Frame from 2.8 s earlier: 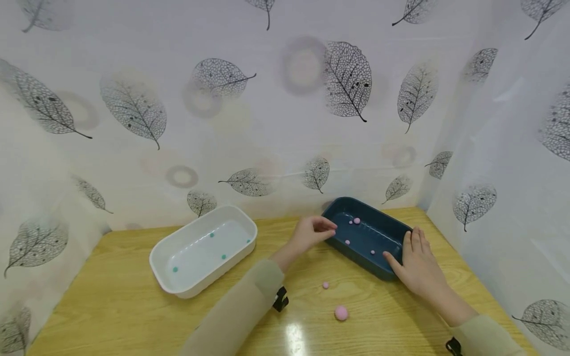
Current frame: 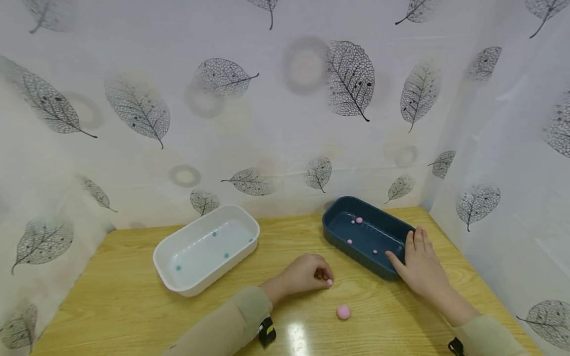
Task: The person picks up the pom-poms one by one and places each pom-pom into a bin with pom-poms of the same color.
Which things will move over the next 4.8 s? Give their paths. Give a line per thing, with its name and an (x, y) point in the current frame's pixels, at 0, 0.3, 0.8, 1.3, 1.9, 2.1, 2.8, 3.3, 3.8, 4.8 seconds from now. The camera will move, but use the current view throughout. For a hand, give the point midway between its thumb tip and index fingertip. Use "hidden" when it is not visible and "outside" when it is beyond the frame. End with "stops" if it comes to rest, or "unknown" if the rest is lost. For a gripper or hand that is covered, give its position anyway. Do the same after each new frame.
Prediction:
small pink pom-pom: (330, 282) (329, 277) (328, 273) (333, 266) (338, 249) (339, 240) (337, 220) (341, 216) (343, 215) (373, 246)
left hand: (331, 284) (331, 281) (331, 276) (336, 268) (341, 250) (342, 241) (339, 221) (343, 216) (345, 216) (343, 221)

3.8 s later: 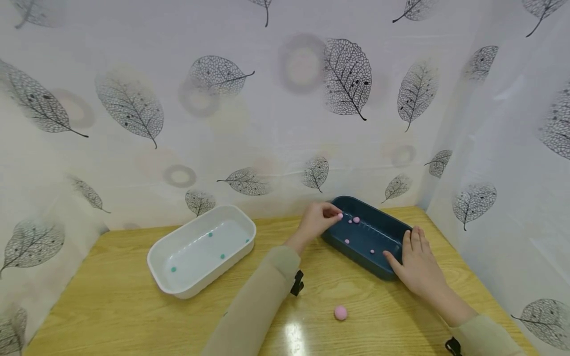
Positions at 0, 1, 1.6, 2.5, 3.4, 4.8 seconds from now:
small pink pom-pom: (340, 215) (370, 246) stops
left hand: (342, 216) (341, 221) (337, 237) (344, 278) (348, 309) (346, 315)

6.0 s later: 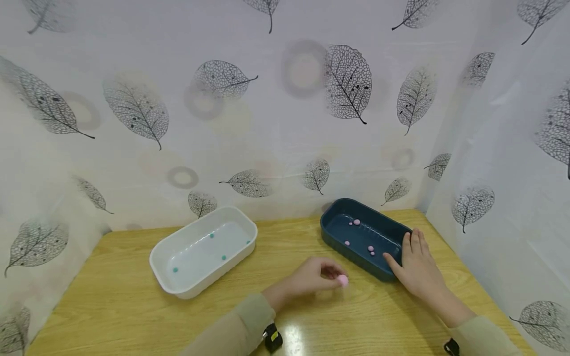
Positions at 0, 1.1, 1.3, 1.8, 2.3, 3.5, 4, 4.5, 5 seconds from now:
large pink pom-pom: (342, 281) (342, 234) (341, 229) (342, 221) (343, 218) (343, 238) stops
left hand: (346, 282) (346, 233) (346, 229) (345, 220) (344, 217) (342, 216) (340, 216) (334, 216) unknown

